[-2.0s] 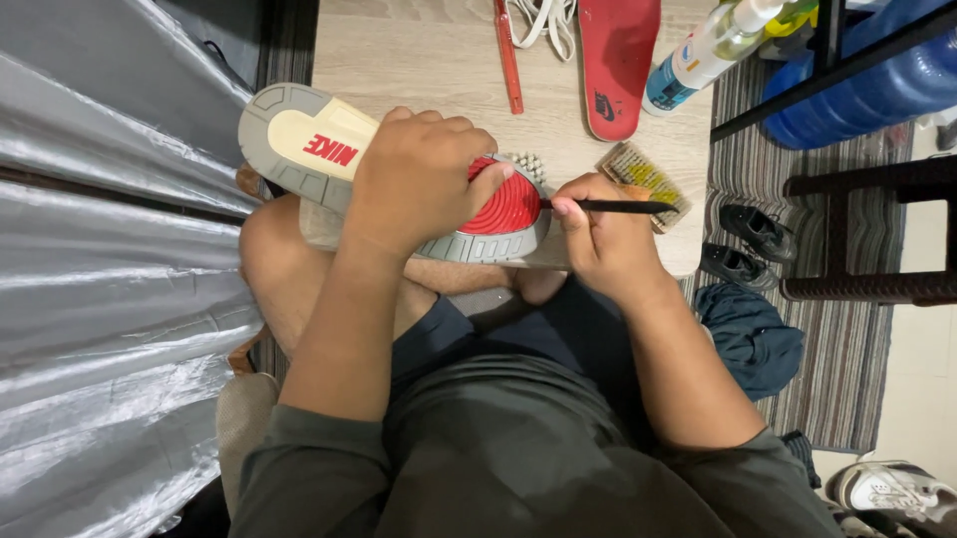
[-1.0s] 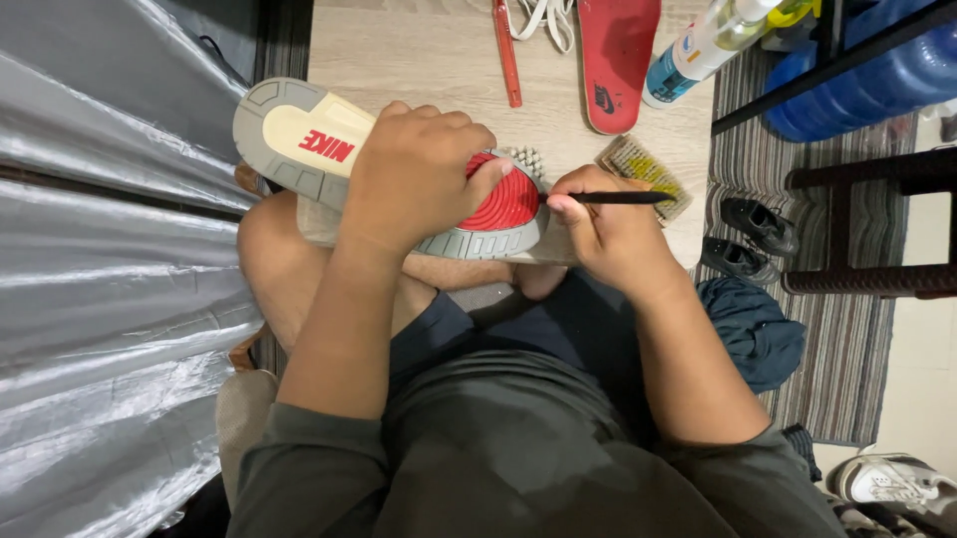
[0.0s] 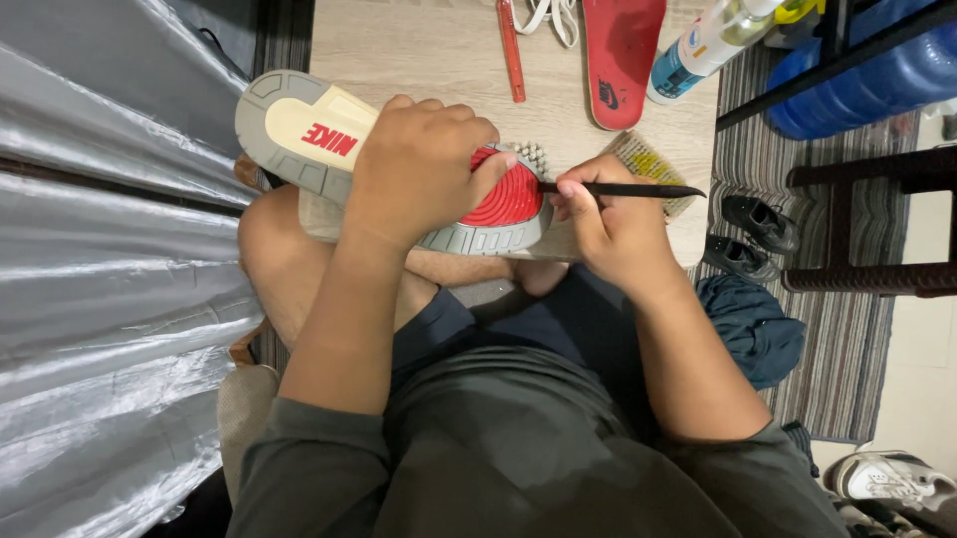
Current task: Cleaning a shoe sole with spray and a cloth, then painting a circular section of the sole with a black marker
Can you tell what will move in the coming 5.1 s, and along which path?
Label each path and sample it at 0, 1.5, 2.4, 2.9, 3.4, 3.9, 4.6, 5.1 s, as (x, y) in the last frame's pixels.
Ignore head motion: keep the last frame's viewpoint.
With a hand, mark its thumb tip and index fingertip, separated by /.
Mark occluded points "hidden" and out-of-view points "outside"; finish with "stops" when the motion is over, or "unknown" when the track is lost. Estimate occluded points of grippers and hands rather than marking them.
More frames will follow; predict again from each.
thin black marker tool: (621, 190) (608, 207) (618, 199) (616, 201) (661, 178) (647, 192) (625, 176) (618, 189)
orange cloth: hidden (632, 188) (636, 184) (635, 184) (602, 245) hidden hidden hidden
right hand: (565, 183)/(563, 189) (550, 200)/(556, 214) (559, 191)/(563, 208) (561, 191)/(565, 206) (599, 174)/(593, 172) (589, 187)/(581, 179) (571, 167)/(569, 169) (564, 171)/(558, 178)

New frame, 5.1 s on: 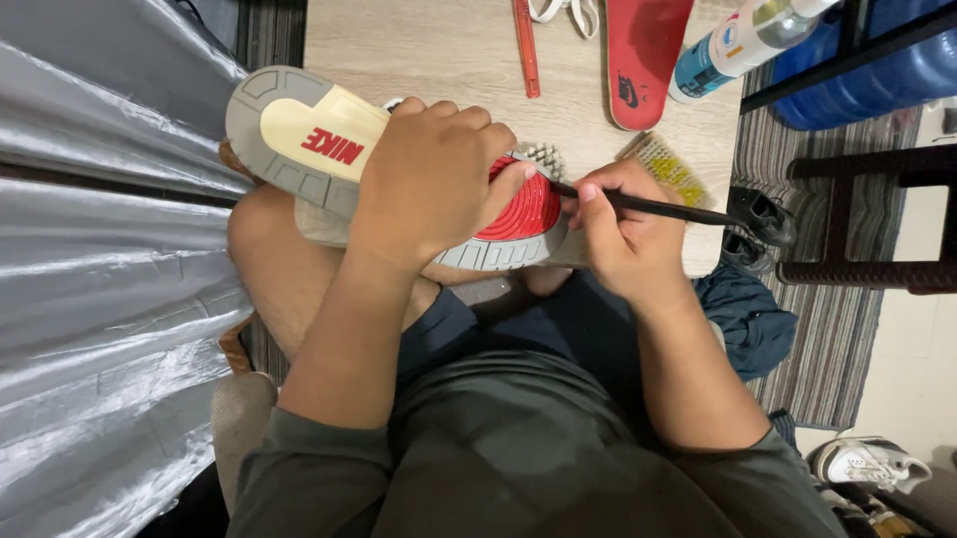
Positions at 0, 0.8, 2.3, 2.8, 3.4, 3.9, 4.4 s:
thin black marker tool: (648, 205) (641, 200) (636, 189) (630, 211) (625, 197) (616, 258) (633, 231)
orange cloth: hidden hidden (662, 241) (660, 243) (660, 242) (654, 224) (661, 207)
right hand: (589, 183)/(582, 189) (579, 183)/(577, 192) (581, 176)/(574, 185) (579, 187)/(568, 203) (576, 177)/(569, 188) (572, 211)/(565, 227) (569, 206)/(561, 222)

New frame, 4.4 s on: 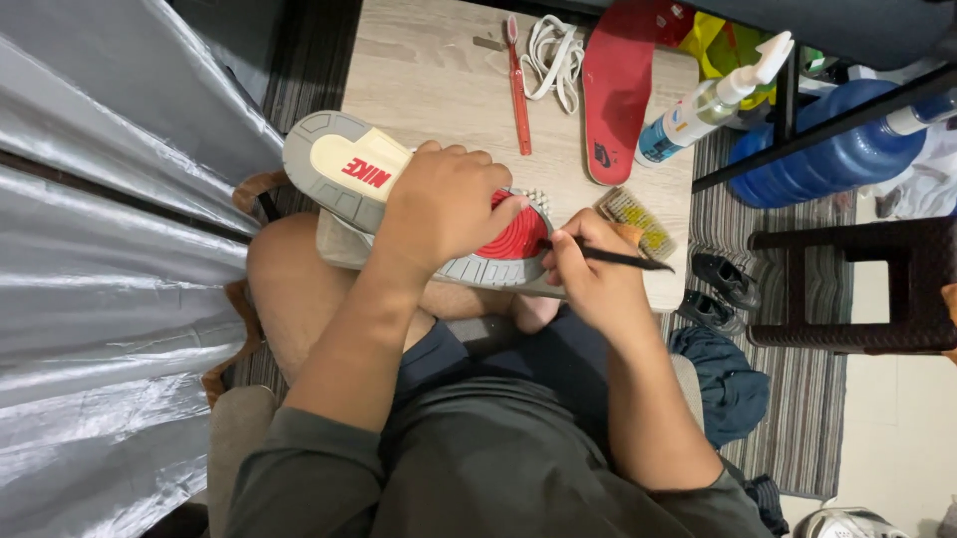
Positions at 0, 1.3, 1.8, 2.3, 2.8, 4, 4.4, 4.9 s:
thin black marker tool: (607, 256) (610, 251) (605, 245) (603, 248) (606, 239) (606, 238) (595, 245) (604, 236)
orange cloth: (630, 236) hidden hidden (599, 261) hidden hidden (632, 236) (635, 233)
right hand: (555, 234)/(548, 248) (561, 251)/(571, 242) (566, 242)/(562, 232) (567, 241)/(557, 232) (565, 230)/(560, 232) (576, 223)/(565, 234) (567, 225)/(561, 241) (571, 217)/(563, 233)

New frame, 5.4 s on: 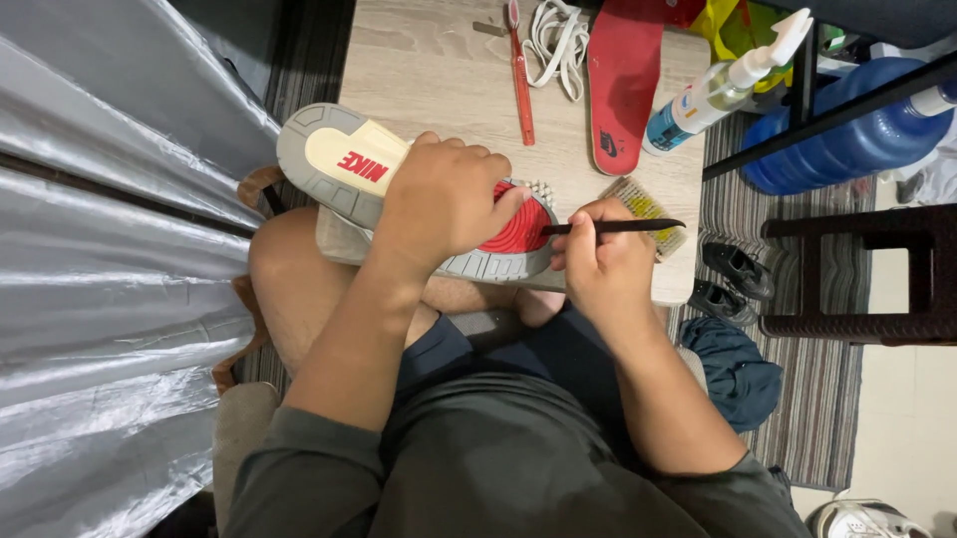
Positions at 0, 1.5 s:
thin black marker tool: (613, 226) (597, 256)
right hand: (586, 214)/(573, 226) (569, 235)/(559, 253)

